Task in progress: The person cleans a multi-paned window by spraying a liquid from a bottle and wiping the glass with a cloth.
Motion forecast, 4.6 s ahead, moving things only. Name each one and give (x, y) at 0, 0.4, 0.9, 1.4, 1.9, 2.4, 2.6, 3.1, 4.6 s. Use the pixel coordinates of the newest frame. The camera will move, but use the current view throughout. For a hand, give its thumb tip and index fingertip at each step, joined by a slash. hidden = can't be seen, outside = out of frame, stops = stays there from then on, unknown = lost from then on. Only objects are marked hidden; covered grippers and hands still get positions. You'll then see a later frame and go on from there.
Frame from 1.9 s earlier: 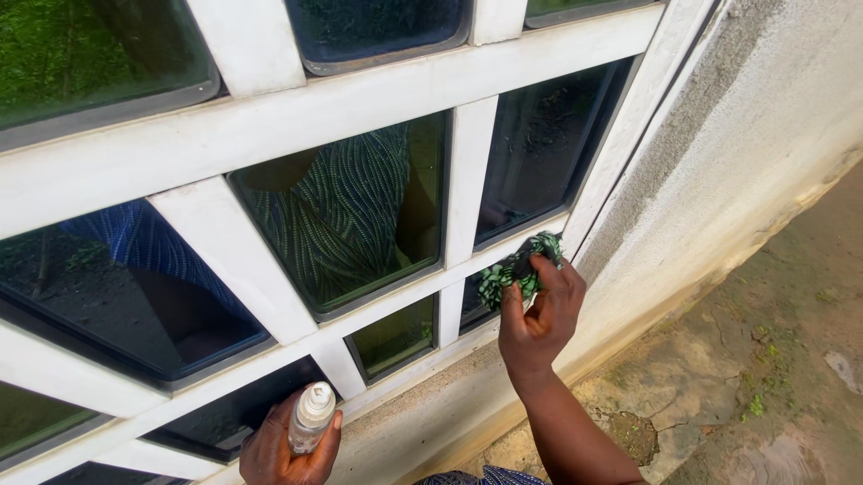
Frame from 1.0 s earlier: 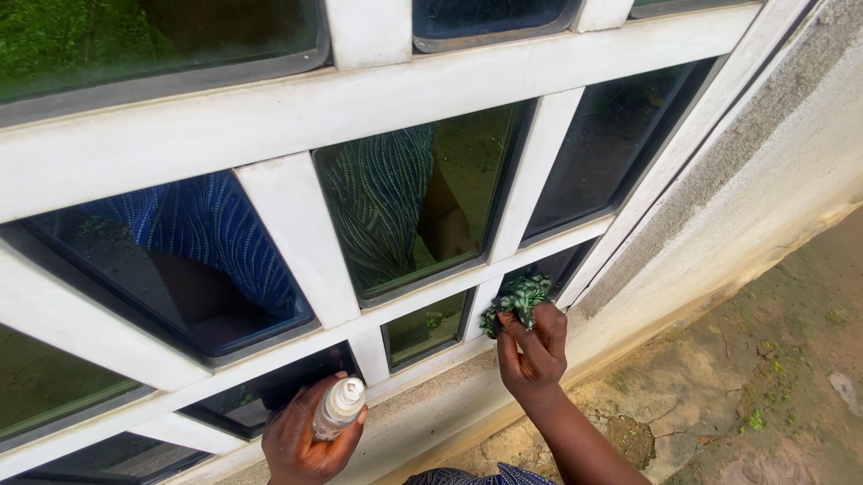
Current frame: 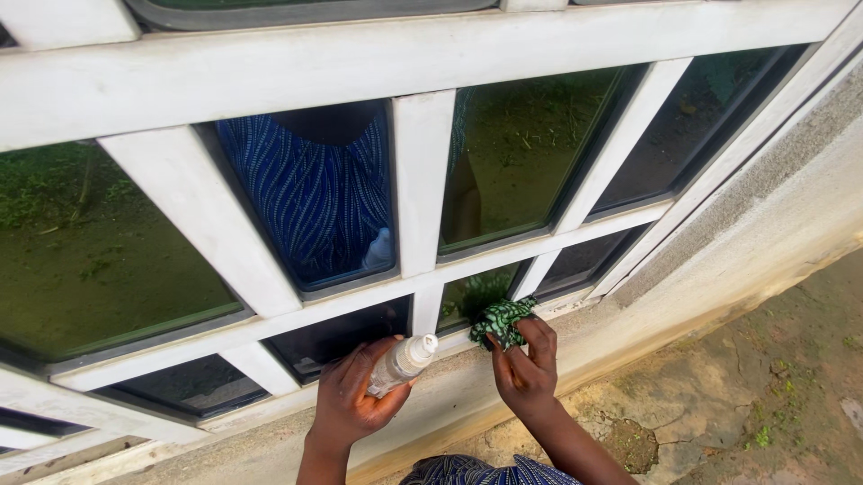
small clear spray bottle: (398, 366) (403, 369) (388, 363) (386, 364) (388, 357) (391, 361) (392, 361) (364, 398) (394, 330)
green and black patterned cloth: (503, 322) (498, 288) (489, 303) (463, 325) (538, 195) (563, 161) (561, 124) (555, 195) (715, 144)
left hand: (412, 377)/(393, 339) (410, 382)/(394, 344) (406, 386)/(386, 345) (402, 387)/(384, 346) (401, 385)/(385, 345) (405, 388)/(388, 348) (409, 388)/(390, 349) (415, 381)/(367, 348) (399, 301)/(369, 309)
right hand: (494, 336)/(501, 340) (477, 302)/(472, 291) (485, 321)/(479, 313) (458, 342)/(455, 329) (534, 227)/(538, 202) (541, 192)/(523, 177) (540, 180)/(533, 137) (536, 218)/(530, 215) (686, 161)/(685, 159)

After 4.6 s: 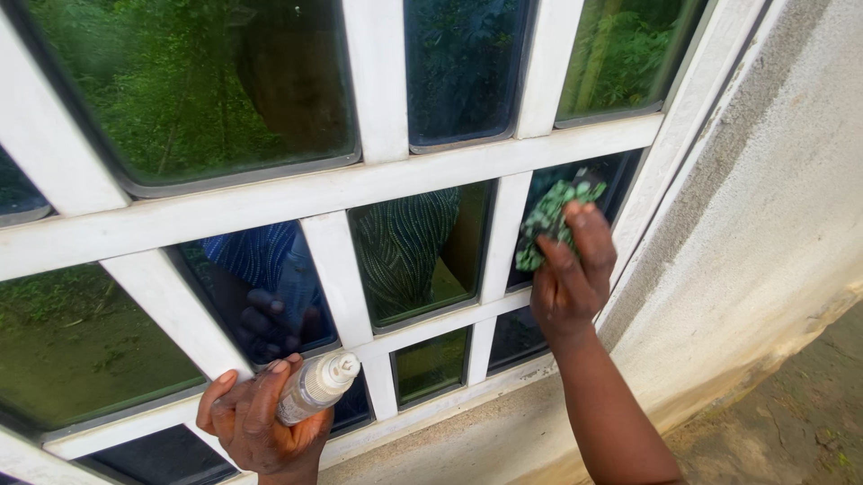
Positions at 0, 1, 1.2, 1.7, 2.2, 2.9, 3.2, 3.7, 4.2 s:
small clear spray bottle: (310, 389) (275, 393) (269, 394) (269, 408) (262, 419) (114, 462) (120, 466) (47, 480) outside
green and black patterned cloth: (558, 218) (557, 225) (537, 272) (523, 242) (426, 242) (309, 386) (224, 319) (258, 373) (222, 370)
left hand: (321, 363)/(283, 370) (292, 371)/(248, 366) (281, 362)/(247, 370) (288, 375)/(246, 396) (301, 409)/(253, 408) (160, 439)/(94, 458) (152, 447)/(77, 463) (98, 480)/(20, 476) outside
right hand: (545, 232)/(535, 231) (554, 250)/(547, 222) (540, 288)/(530, 273) (503, 269)/(521, 236) (424, 253)/(408, 248) (296, 415)/(258, 416) (194, 350)/(154, 354) (255, 393)/(241, 378) (228, 384)/(183, 389)

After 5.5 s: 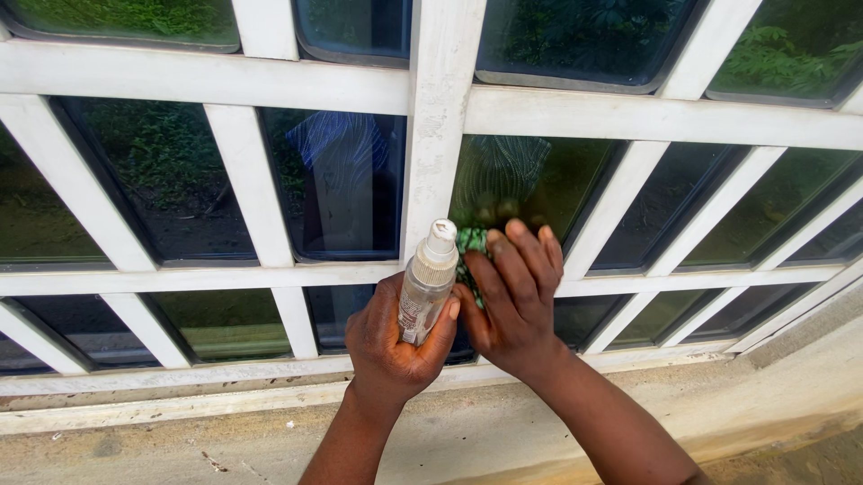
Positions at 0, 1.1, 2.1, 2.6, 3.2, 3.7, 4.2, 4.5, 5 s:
small clear spray bottle: (426, 287) (445, 299) (468, 270) (485, 203) (584, 92) (589, 70) (579, 78) (570, 63) outside
green and black patterned cloth: (477, 256) outside (567, 46) outside outside outside outside outside outside
left hand: (457, 306)/(425, 276) (474, 317)/(446, 294) (505, 290)/(468, 261) (524, 224)/(486, 205) (622, 97)/(585, 53) (630, 87)/(601, 41) (621, 95)/(585, 48) (614, 96)/(572, 32) outside
right hand: (457, 282)/(468, 252) outside (573, 93)/(548, 15) outside outside outside outside outside outside

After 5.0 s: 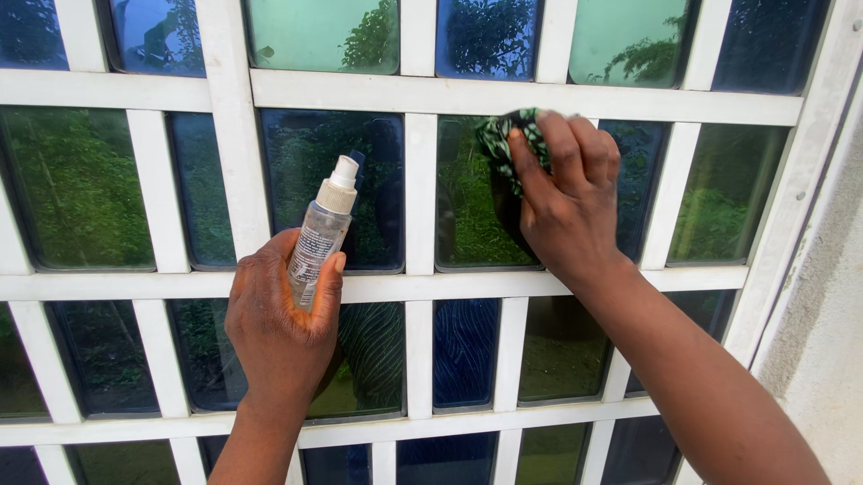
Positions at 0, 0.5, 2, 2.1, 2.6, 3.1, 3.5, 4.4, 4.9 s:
small clear spray bottle: (318, 240) (326, 260) (477, 164) (478, 161) (494, 169) (600, 168) (664, 153) (748, 150) (767, 161)
green and black patterned cloth: (518, 148) (520, 258) (603, 236) (600, 235) (689, 219) (730, 241) stops
left hand: (344, 265)/(299, 243) (342, 294)/(296, 256) (461, 181)/(533, 129) (464, 176)/(534, 126) (484, 185)/(552, 136) (580, 177)/(666, 143) (650, 161)/(744, 133) (724, 164)/(825, 123) (749, 192)/(776, 125)
right hand: (526, 165)/(516, 132) (524, 285)/(504, 266) (597, 257)/(597, 231) (594, 256)/(593, 231) (680, 241)/(679, 219) (713, 252)/(736, 237) (703, 250)/(730, 237) (702, 251)/(734, 235) (705, 253)/(738, 237)

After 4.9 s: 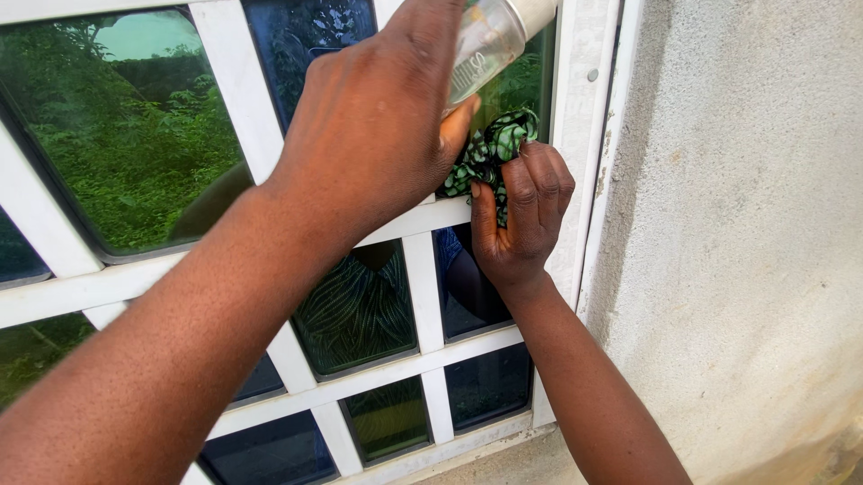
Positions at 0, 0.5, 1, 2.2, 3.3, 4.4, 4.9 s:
small clear spray bottle: (479, 47) (577, 153) (571, 117) (491, 170) (64, 240) (350, 381) (476, 354)
green and black patterned cloth: (494, 162) (523, 96) (524, 110) (143, 215) (156, 254) (228, 262) (193, 284)
left hand: (475, 96)/outside (597, 207)/(558, 126) (560, 177)/(538, 106) (177, 245)/(154, 198) (216, 310)/(197, 262) (222, 305)/(230, 298) (205, 311)/(194, 290)
right hand: (478, 180)/(501, 157) (521, 171)/(554, 145) (567, 142)/(619, 70) (462, 140)/(468, 106) (74, 217)/outside (345, 350)/(341, 323) (474, 310)/(497, 290)

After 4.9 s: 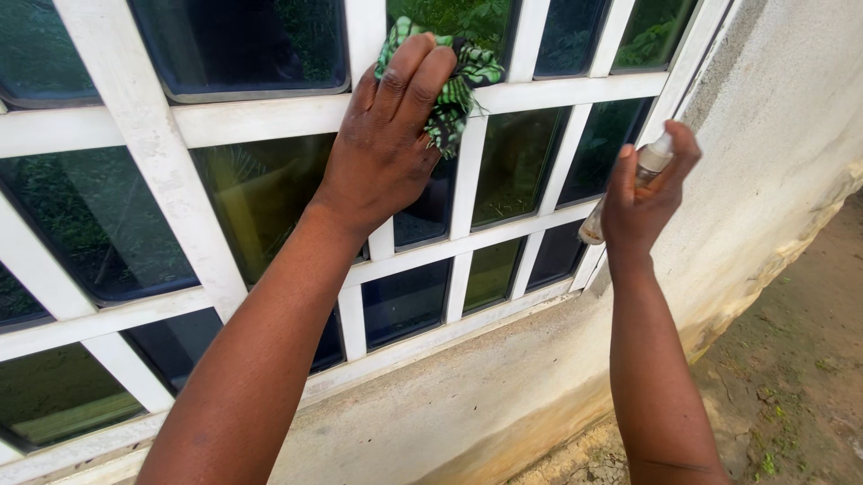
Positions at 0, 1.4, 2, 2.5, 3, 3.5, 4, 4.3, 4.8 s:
small clear spray bottle: (626, 189) (600, 228) (515, 210) (412, 204) (357, 305) (486, 308) (396, 333) (355, 329) (254, 354)
green and black patterned cloth: (445, 84) (563, 298) (457, 337) (390, 368) (323, 403) (358, 378) (390, 380) (362, 378) (317, 398)
left hand: (441, 117)/(452, 88) (563, 284)/(547, 268) (453, 322)/(438, 306) (389, 347)/(376, 330) (320, 381)/(310, 361) (356, 361)/(352, 341) (403, 383)/(381, 324) (374, 352)/(365, 322) (275, 362)/(267, 335)
right hand: (633, 149)/(662, 129) (575, 220)/(592, 192) (483, 204)/(505, 167) (387, 195)/(387, 152) (332, 299)/(329, 263) (476, 282)/(489, 264) (385, 330)/(394, 292) (363, 334)/(372, 283) (323, 408)/(324, 400)

